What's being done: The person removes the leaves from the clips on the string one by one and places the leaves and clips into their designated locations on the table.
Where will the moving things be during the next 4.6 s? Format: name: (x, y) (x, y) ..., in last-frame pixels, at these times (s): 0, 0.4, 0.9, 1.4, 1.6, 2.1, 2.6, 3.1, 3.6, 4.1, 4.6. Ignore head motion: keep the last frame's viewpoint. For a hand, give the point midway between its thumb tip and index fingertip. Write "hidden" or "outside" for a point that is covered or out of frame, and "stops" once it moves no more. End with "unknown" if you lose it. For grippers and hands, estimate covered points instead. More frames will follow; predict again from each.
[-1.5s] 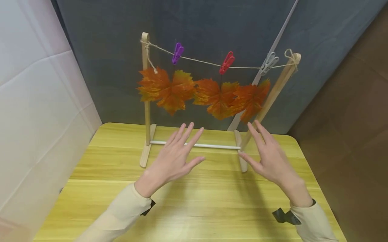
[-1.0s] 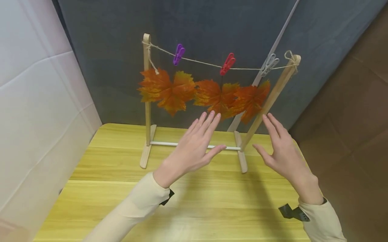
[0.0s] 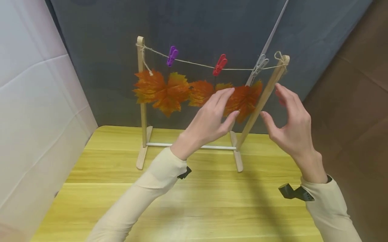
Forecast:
orange maple leaf: (243, 100) (243, 100) (243, 100) (243, 100) (243, 100) (243, 100) (244, 98) (245, 98) (246, 100) (245, 104) (241, 110)
left hand: (227, 101) (232, 97) (236, 91) (239, 85) (240, 84) (243, 83) (243, 84) (243, 84) (243, 84) (241, 86) (240, 89)
right hand: (260, 99) (262, 87) (264, 73) (262, 61) (261, 60) (256, 58) (253, 60) (253, 60) (257, 59) stops

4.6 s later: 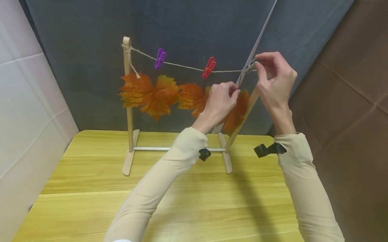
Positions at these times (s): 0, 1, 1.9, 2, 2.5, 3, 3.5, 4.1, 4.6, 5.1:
orange maple leaf: (235, 112) (227, 128) (219, 142) (218, 144) (211, 153) (202, 163) (190, 173) (172, 183) (160, 188) (150, 191)
grey clothespin: (250, 67) (248, 81) (245, 101) (244, 103) (243, 114) (240, 125) (237, 136) (236, 147) (237, 153) (238, 159)
left hand: (230, 92) (221, 105) (214, 119) (213, 121) (204, 128) (196, 136) (184, 145) (165, 154) (153, 157) (141, 160)
right hand: (248, 60) (244, 78) (243, 101) (242, 103) (241, 115) (237, 126) (234, 137) (233, 149) (234, 154) (236, 160)

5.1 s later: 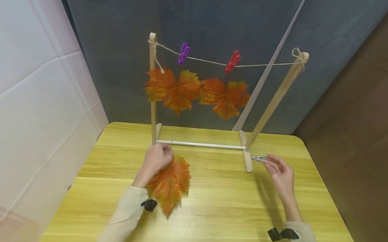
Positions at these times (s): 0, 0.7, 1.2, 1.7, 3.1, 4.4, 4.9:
orange maple leaf: (169, 183) (156, 184) (146, 183) (140, 184) (133, 178) stops
grey clothespin: (260, 159) (260, 164) (261, 166) (262, 171) (263, 176) stops
left hand: (162, 153) (148, 155) (138, 156) (132, 158) (130, 152) (140, 128) (151, 120)
right hand: (257, 160) (257, 164) (259, 167) (260, 171) (264, 175) (268, 137) (263, 117)

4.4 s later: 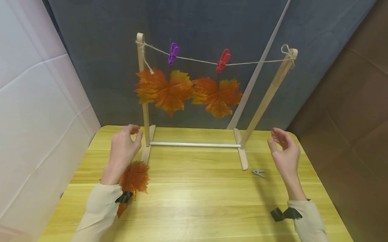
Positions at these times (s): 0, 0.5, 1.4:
left hand: (133, 131) (143, 122) (175, 101)
right hand: (262, 134) (255, 115) (241, 81)

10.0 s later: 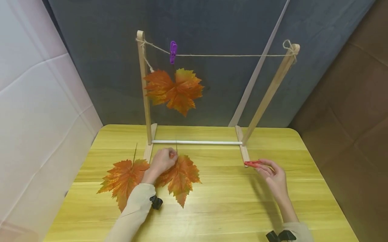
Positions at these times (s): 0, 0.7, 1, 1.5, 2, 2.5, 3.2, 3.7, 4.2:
red clothespin: (253, 164) (259, 177) (260, 178) (260, 180) (259, 180) (259, 180) (259, 180) (259, 180) hidden
left hand: (170, 155) (170, 157) (170, 158) (168, 154) (164, 144) (158, 133) (146, 118) (143, 108) (143, 98)
right hand: (249, 164) (254, 176) (256, 178) (257, 179) (258, 168) (254, 155) (247, 129) (245, 108) (238, 90)

